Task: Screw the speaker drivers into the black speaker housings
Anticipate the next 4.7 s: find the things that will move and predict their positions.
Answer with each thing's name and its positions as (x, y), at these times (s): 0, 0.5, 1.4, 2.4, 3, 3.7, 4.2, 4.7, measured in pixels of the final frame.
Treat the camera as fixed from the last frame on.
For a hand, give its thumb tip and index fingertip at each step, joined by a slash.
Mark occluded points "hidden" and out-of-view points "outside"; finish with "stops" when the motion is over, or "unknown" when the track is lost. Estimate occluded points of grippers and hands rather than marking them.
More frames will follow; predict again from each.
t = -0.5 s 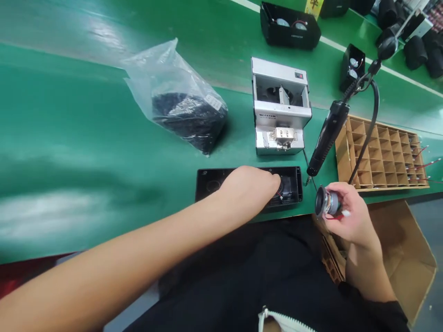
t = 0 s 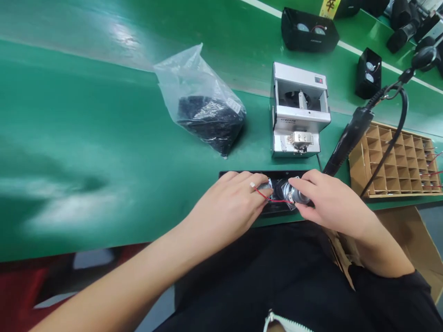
round silver speaker driver with red wire: (264, 188) (265, 190) (269, 195) (259, 193) (255, 193) (251, 186) stops
round silver speaker driver with red wire: (294, 193) (283, 191) (291, 195) (285, 194) (283, 189) (288, 187) stops
black electric screwdriver: (348, 141) (348, 141) (348, 141) (348, 141) (348, 141) (360, 136) (387, 156) (374, 137)
left hand: (262, 195)/(266, 196) (264, 196)/(266, 198) (258, 197)/(267, 197) (249, 200)/(262, 194) (246, 197)/(255, 193) (244, 199)/(257, 192) (282, 194)/(289, 193) (277, 195)/(283, 193)
right hand: (298, 200)/(290, 186) (289, 191)/(284, 193) (287, 201)/(281, 190) (283, 201)/(283, 197) (285, 197)/(285, 186) (373, 139)/(352, 119) (422, 155)/(392, 119) unknown

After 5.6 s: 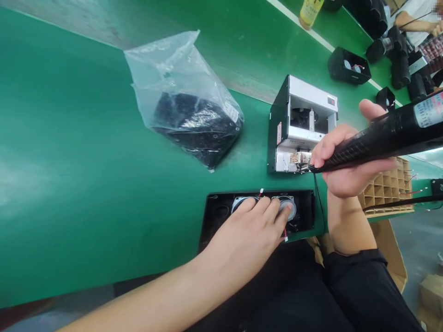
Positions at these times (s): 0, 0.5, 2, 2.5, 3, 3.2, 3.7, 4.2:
black electric screwdriver: (384, 136) (380, 206) (364, 206) (363, 183) (361, 151) (359, 149) (369, 222) (358, 225)
left hand: (275, 221)/(285, 205) (280, 227)/(286, 207) (280, 224)/(284, 207) (282, 226)/(284, 207) (279, 224)/(285, 205) (279, 225)/(285, 206) (280, 224)/(286, 207) (286, 230)/(287, 206)
right hand: (401, 160)/(359, 106) (436, 230)/(402, 173) (343, 217)/(320, 187) unknown

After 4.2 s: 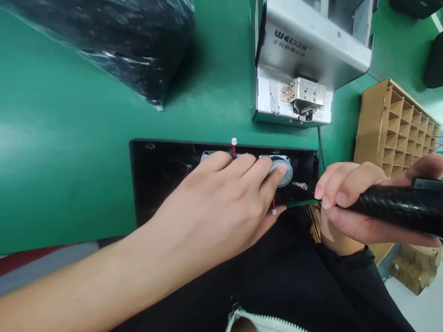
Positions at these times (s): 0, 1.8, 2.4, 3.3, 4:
black electric screwdriver: (395, 206) (389, 281) (418, 206) hidden hidden
left hand: (277, 197)/(280, 168) (278, 196)/(276, 176) (280, 197)/(278, 175) (250, 204)/(251, 204) (256, 204)/(250, 206)
right hand: (413, 256)/outside (327, 243)/(318, 248) unknown

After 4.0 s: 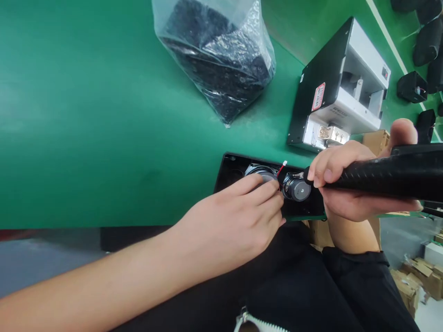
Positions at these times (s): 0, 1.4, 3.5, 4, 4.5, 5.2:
black electric screwdriver: (384, 175) (365, 166) (396, 183) outside outside (404, 234)
left hand: (286, 210)/(275, 214) (284, 209)/(272, 216) (284, 206)/(269, 216) (275, 204)/(278, 206) (283, 200)/(280, 203) (278, 195)/(278, 199)
right hand: outside/(398, 143) (437, 202)/(371, 135) (344, 208)/(328, 134) outside outside (387, 253)/(432, 197)

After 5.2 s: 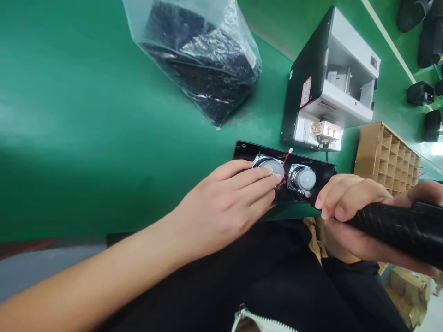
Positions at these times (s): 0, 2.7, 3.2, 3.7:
black electric screwdriver: (391, 226) (440, 176) hidden hidden
left hand: (273, 194)/(274, 197) (266, 174)/(267, 175) (264, 175)/(269, 174) (265, 173)/(270, 178)
right hand: (376, 246)/(417, 185) outside unknown

